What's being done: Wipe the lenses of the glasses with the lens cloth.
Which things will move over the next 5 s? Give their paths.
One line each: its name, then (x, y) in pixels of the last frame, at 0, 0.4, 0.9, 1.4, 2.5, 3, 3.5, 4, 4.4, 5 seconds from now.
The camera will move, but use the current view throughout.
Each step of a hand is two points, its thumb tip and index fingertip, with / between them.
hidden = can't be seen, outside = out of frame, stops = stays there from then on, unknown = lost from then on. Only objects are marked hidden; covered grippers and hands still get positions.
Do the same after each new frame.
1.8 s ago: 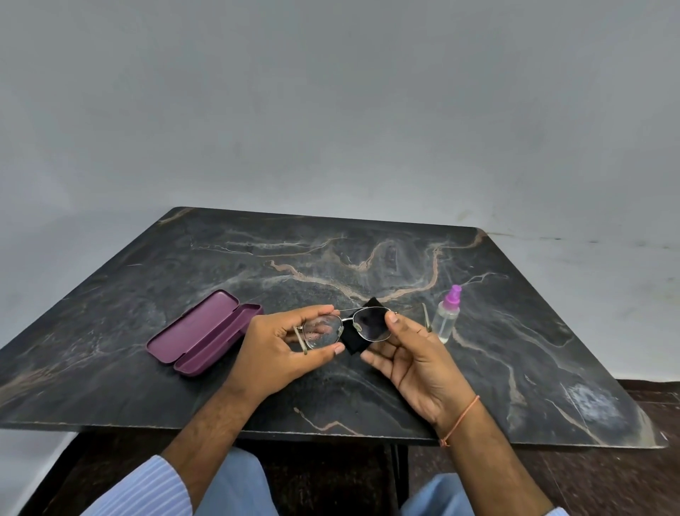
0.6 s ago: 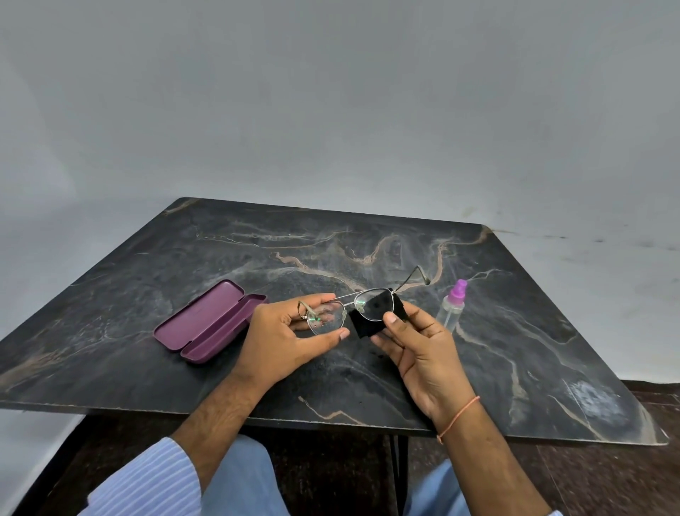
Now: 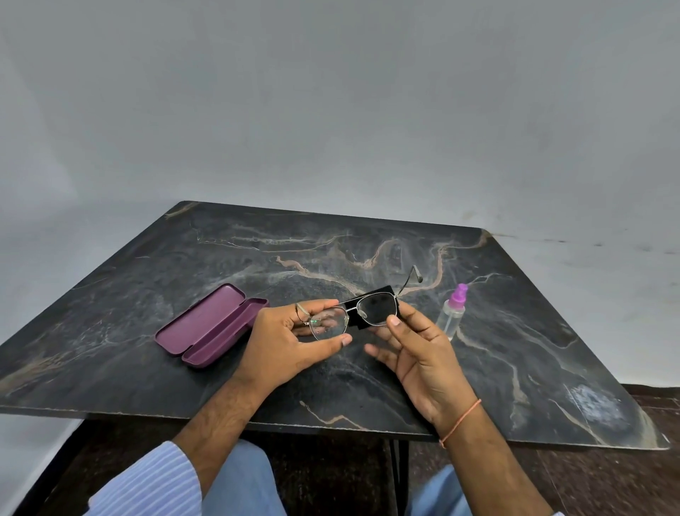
metal-framed glasses: (352, 310) (351, 308) (352, 310) (351, 309) (351, 308) (356, 308) (359, 302) stops
black lens cloth: (371, 307) (373, 318) (372, 305) (372, 309) (378, 321) (378, 315) (379, 312) (325, 323) (342, 313) (333, 317)
right hand: (384, 318)/(377, 304) (387, 319)/(378, 308) (386, 319)/(377, 303) (386, 318)/(380, 304) (386, 318)/(379, 309) (384, 315)/(383, 309) (388, 309)/(387, 306) (343, 321)/(333, 320) (355, 324)/(351, 308) (347, 335)/(342, 313)

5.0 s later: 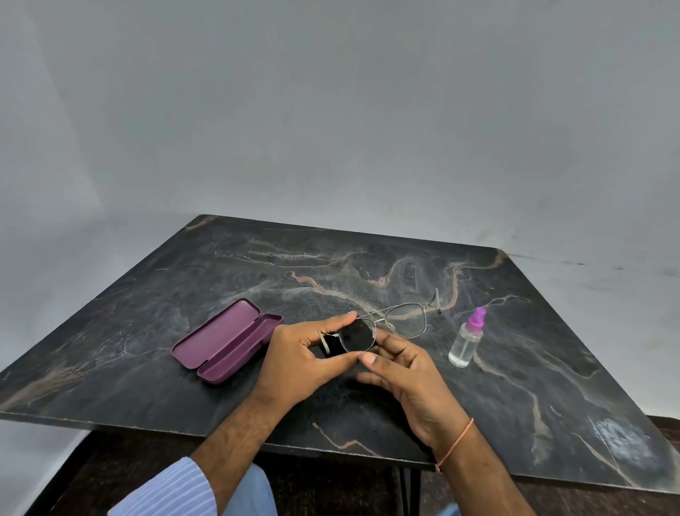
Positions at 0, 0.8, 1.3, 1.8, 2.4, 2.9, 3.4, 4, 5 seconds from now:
black lens cloth: (348, 338) (361, 338) (355, 338) (355, 339) (353, 348) (353, 349) (363, 353) (388, 331) (356, 332)
left hand: (360, 351)/(350, 309) (356, 352)/(347, 310) (360, 357)/(356, 315) (363, 356)/(357, 314) (364, 357)/(357, 314) (361, 356)/(355, 313) (361, 356)/(351, 314) (351, 346)/(343, 304) (346, 346)/(347, 301)
right hand: (362, 357)/(357, 334) (372, 352)/(370, 336) (370, 350)/(365, 338) (369, 347)/(361, 336) (363, 354)/(356, 346) (365, 355)/(353, 348) (376, 351)/(368, 341) (411, 328)/(398, 324) (358, 345)/(353, 326)

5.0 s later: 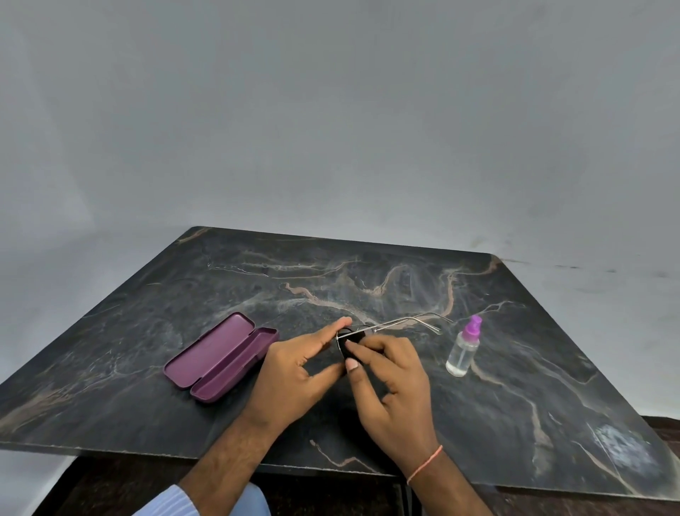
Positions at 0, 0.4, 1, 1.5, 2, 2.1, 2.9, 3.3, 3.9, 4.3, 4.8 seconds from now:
right hand: (355, 358)/(349, 338) (357, 354)/(350, 334) (361, 355)/(353, 347) (362, 353)/(350, 344) (363, 353)/(352, 347) (361, 352)/(352, 346) (364, 350)/(353, 338) (364, 350)/(354, 336) (361, 352)/(351, 345) (368, 351)/(355, 353) (366, 349)/(351, 346)

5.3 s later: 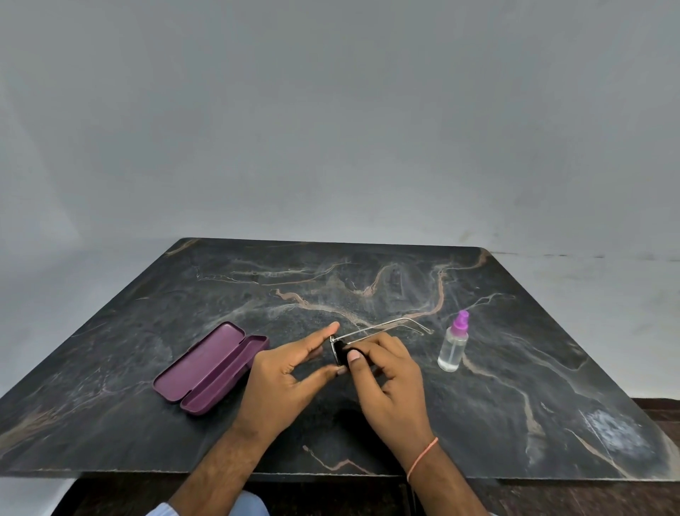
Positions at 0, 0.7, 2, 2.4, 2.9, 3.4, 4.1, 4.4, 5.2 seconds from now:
metal-framed glasses: (356, 335) (338, 335) (335, 340) (335, 341) (338, 343) (337, 343) (338, 344) (338, 344) (323, 318)
black lens cloth: (345, 352) (366, 350) (348, 359) (348, 360) (350, 359) (351, 358) (355, 370) (353, 362) (373, 365)
left hand: (338, 370)/(331, 322) (327, 348)/(314, 310) (321, 344)/(310, 309) (322, 353)/(313, 316) (323, 356)/(314, 318) (325, 358)/(315, 318) (327, 354)/(314, 317) (326, 359)/(315, 319) (310, 333)/(297, 301)
right hand: (354, 351)/(340, 355) (375, 345)/(371, 350) (356, 365)/(347, 359) (359, 362)/(347, 358) (358, 357)/(347, 352) (359, 355)/(349, 350) (360, 364)/(354, 370) (359, 357)/(353, 361) (383, 347)/(374, 358)

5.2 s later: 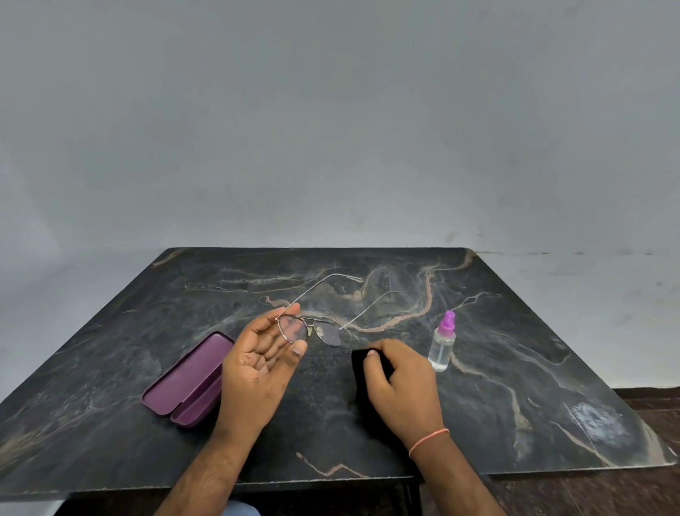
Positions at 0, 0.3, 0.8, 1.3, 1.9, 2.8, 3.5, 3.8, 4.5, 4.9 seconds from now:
metal-framed glasses: (312, 325) (323, 324) (342, 331) stops
black lens cloth: (363, 369) (350, 356) (356, 349) (361, 343) (334, 352) (315, 349) (312, 352) (314, 362) (321, 358) (333, 355)
left hand: (300, 340)/(286, 309) (303, 344)/(293, 315) (320, 362)/(307, 322) (327, 363)/(309, 323) (319, 363)/(306, 318) (324, 364)/(312, 319) stops
right hand: (373, 351)/(364, 362) (367, 340)/(354, 346) (382, 334)/(358, 335) (381, 337)/(365, 331) (388, 330)/(336, 344) (386, 324)/(320, 341) (383, 322)/(316, 334) (388, 322)/(318, 343) (386, 322)/(323, 351) (378, 326)/(331, 344)

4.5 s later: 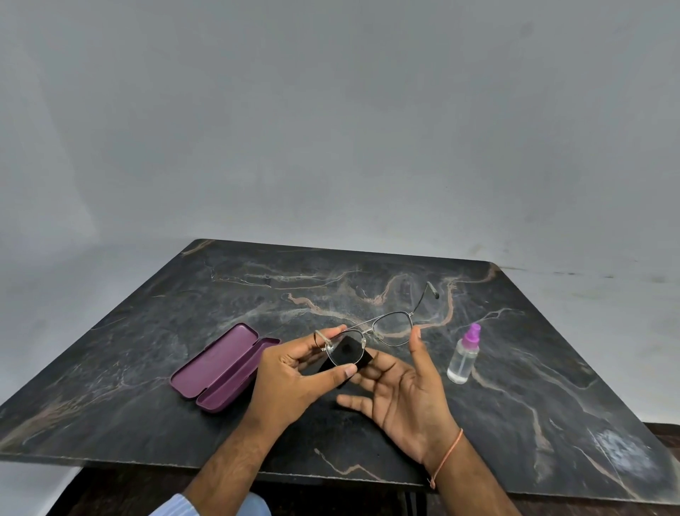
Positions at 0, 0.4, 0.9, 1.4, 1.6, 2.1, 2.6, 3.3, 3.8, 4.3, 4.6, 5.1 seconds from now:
metal-framed glasses: (368, 332) (366, 332) (359, 327) (360, 336) (363, 339) (361, 341) (357, 343) (355, 341) (351, 331) (346, 332) (339, 332) (378, 324)
black lens cloth: (346, 357) (359, 355) (357, 381) (399, 426) stops
left hand: (350, 368)/(339, 321) (347, 365)/(334, 321) (341, 360)/(328, 317) (347, 368)/(332, 326) (344, 370)/(334, 329) (344, 366)/(331, 327) (342, 364)/(329, 324) (342, 366)/(331, 329) (333, 355)/(320, 320) (329, 352)/(317, 316) (328, 350)/(318, 314) (370, 335)/(377, 300)
right hand: (411, 327)/(345, 351) (403, 331)/(354, 344) (357, 380)/(354, 372) (410, 380)/(416, 366) (422, 338)/(423, 304) (396, 347)/(393, 306) (378, 365)/(374, 327) (368, 330)/(365, 277) (394, 347)/(395, 305) (387, 364)/(390, 317) (408, 375)/(414, 328) (412, 381)/(412, 353)

